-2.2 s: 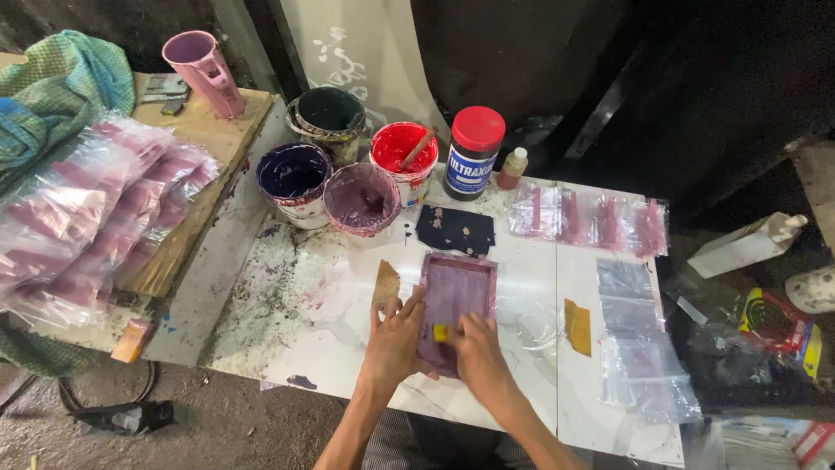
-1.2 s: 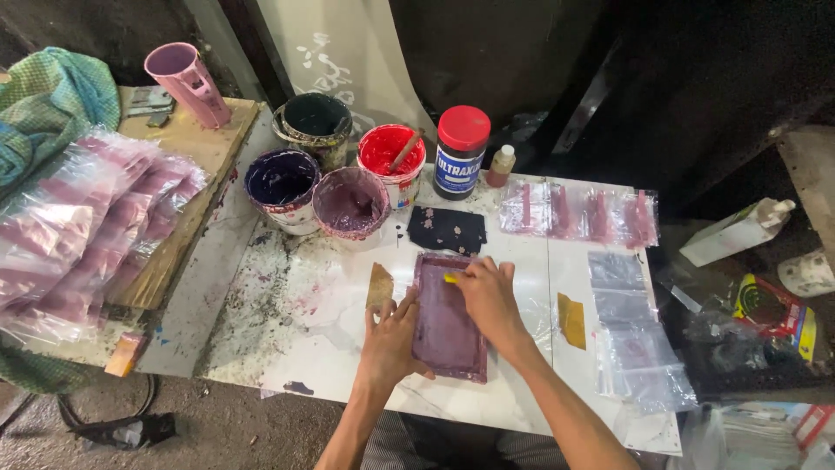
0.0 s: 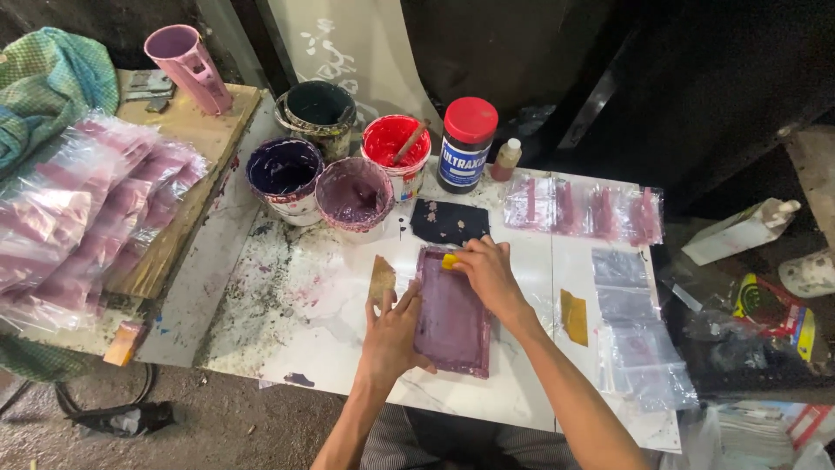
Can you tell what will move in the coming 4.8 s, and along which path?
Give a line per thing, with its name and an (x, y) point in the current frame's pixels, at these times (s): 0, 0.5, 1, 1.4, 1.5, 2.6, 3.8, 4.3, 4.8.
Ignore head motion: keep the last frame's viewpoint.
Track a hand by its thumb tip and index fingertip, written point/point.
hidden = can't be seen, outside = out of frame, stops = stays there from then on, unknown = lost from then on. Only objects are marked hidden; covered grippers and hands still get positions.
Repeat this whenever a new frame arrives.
purple-stained screen printing frame: (454, 311) (452, 310) (449, 309) (449, 309) (450, 310) (451, 309) (495, 319) stops
left hand: (432, 374)/(420, 301) (443, 362)/(421, 297) (370, 321)/(397, 304) (372, 320)/(396, 308) (372, 319)/(398, 310) (373, 318)/(395, 312) (379, 312)/(395, 313) stops
right hand: (452, 262)/(453, 261) (494, 275)/(483, 257) (480, 338)/(491, 302) (480, 337)/(491, 303) (479, 337)/(491, 303) (482, 334)/(493, 299) (530, 345)/(538, 311) stops

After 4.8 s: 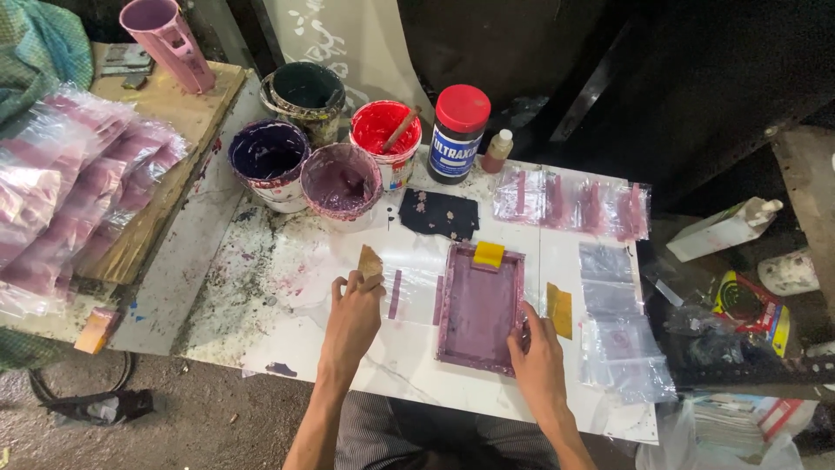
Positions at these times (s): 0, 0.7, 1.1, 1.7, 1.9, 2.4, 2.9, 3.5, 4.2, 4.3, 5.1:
small yellow squeegee: (488, 256) (488, 256) (488, 256) (485, 262) (484, 278) (489, 270) (478, 342) (471, 262) (485, 303) (487, 278) (482, 274)
left hand: (362, 300)/(381, 303) (443, 324)/(439, 295) (460, 383)/(451, 302) (464, 367)/(449, 304) (462, 365)/(449, 303) (462, 368)/(448, 303) (458, 365)/(447, 306) stops
right hand: (513, 335)/(523, 302) (541, 309)/(538, 291) (518, 272)/(516, 254) (486, 265)/(485, 257) (498, 295)/(478, 272) (498, 280)/(487, 268) (500, 361)/(478, 339) (473, 269)/(468, 267) (502, 314)/(483, 301) (501, 291)/(485, 277) (490, 283)/(483, 280)

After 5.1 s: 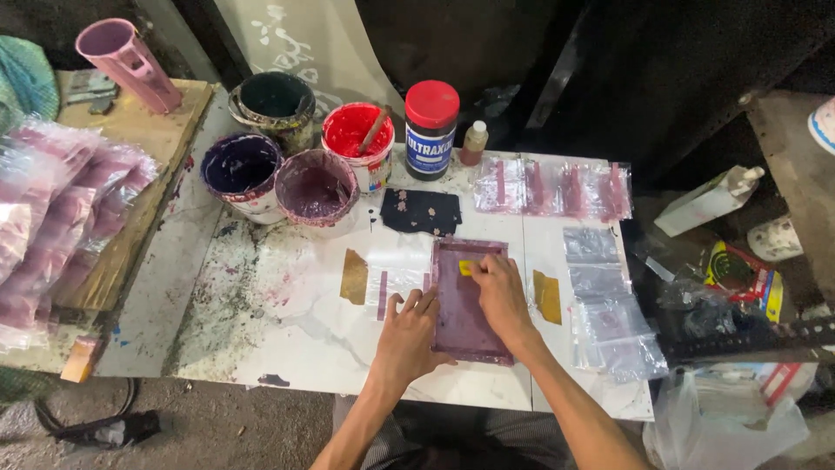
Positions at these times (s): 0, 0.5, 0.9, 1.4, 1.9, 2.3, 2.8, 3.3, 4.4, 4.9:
small yellow squeegee: (470, 268) (471, 335) (471, 277) (472, 258) (470, 330) (472, 326) (462, 268) (471, 350) (470, 297) (469, 279)
right hand: (478, 276)/(471, 274) (484, 342)/(469, 339) (474, 286)/(469, 289) (490, 266)/(471, 255) (492, 342)/(470, 329) (501, 338)/(465, 327) (472, 273)/(464, 274) (485, 352)/(476, 360) (479, 300)/(469, 304) (477, 287)/(468, 288)

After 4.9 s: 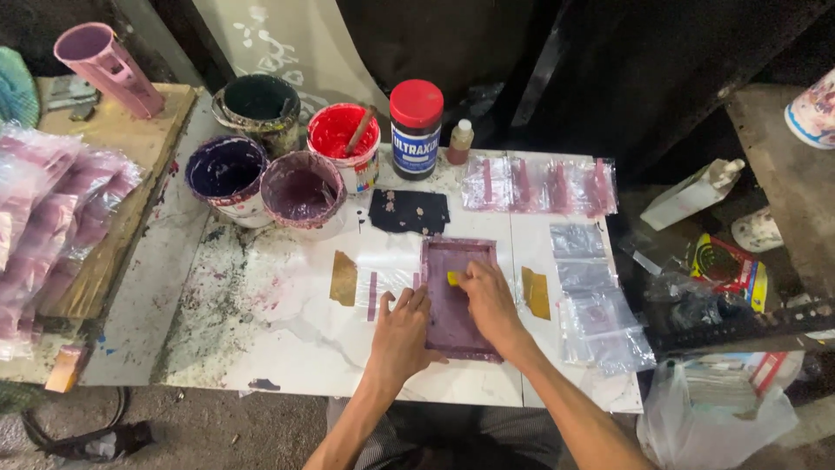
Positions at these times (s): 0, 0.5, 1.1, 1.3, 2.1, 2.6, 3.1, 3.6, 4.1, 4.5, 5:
purple-stained screen printing frame: (461, 298) (459, 299) (461, 301) (461, 300) (458, 299) (458, 300) (458, 298) (458, 299) (458, 298) (477, 289) (506, 299)
small yellow squeegee: (458, 278) (459, 345) (458, 251) (459, 249) (466, 245) stops
left hand: (443, 365)/(428, 306) (446, 361)/(424, 303) (442, 364)/(428, 306) (444, 363)/(429, 305) (385, 327)/(396, 309) (386, 325)/(397, 319) stops
right hand: (465, 286)/(457, 287) (481, 348)/(459, 340) (461, 250)/(455, 250) (460, 249)/(454, 244) (493, 321)/(500, 293) (490, 331)/(501, 297) (490, 331)/(500, 298) (492, 331)/(499, 297) (491, 328)/(499, 295) (509, 317)/(520, 289) (538, 330)/(546, 299)

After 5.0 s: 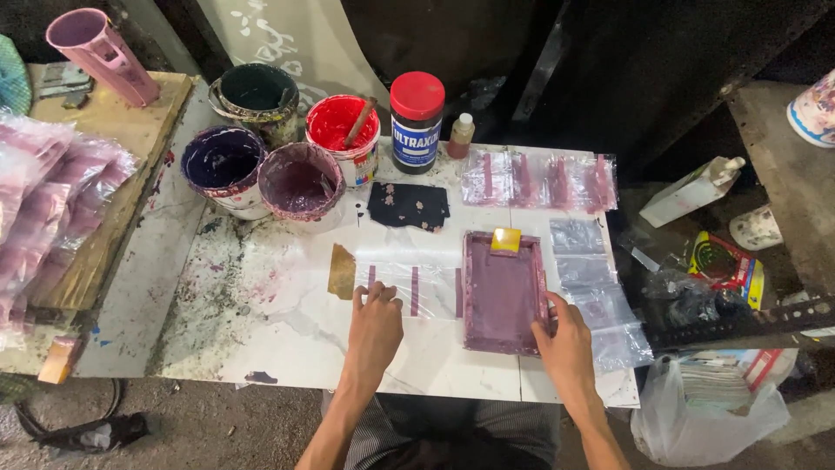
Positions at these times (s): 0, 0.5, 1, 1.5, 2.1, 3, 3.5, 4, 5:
small yellow squeegee: (506, 242) (506, 242) (506, 242) (506, 242) (506, 242) (505, 248) (503, 327) (503, 255) (497, 248)
left hand: (385, 312)/(395, 315) (385, 311)/(395, 314) (385, 311)/(395, 318) (384, 311)/(394, 319) (389, 302)/(400, 288) (486, 357)/(472, 314) stops
right hand: (537, 324)/(545, 293) (537, 327)/(545, 296) (537, 328)/(544, 296) (537, 328)/(543, 296) (552, 305)/(559, 285) (507, 253)/(503, 241) (523, 342)/(501, 325) (514, 261)/(499, 253) (508, 252)/(497, 248)

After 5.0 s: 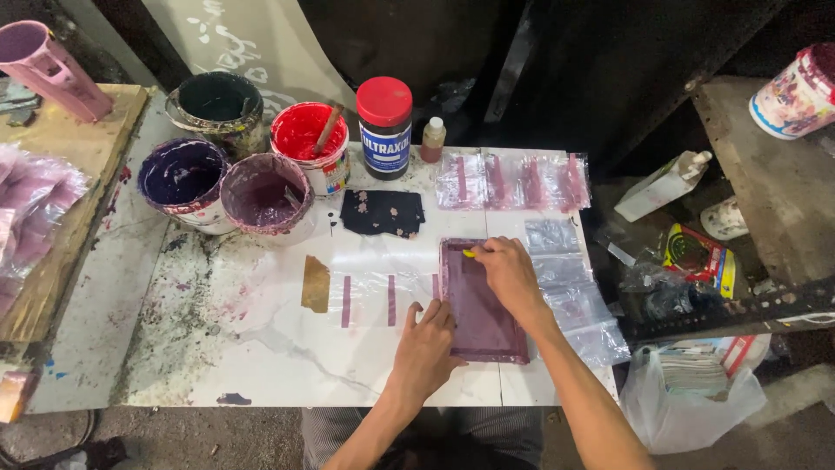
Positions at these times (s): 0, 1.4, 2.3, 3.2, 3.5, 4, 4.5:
small yellow squeegee: (474, 253) (466, 327) (486, 277) (488, 328) (485, 259) (487, 330) (485, 252)
right hand: (485, 257)/(474, 254) (486, 338)/(460, 326) (498, 280)/(477, 278) (518, 344)/(486, 332) (495, 263)/(484, 264) (515, 350)/(483, 326) (495, 256)/(483, 252)

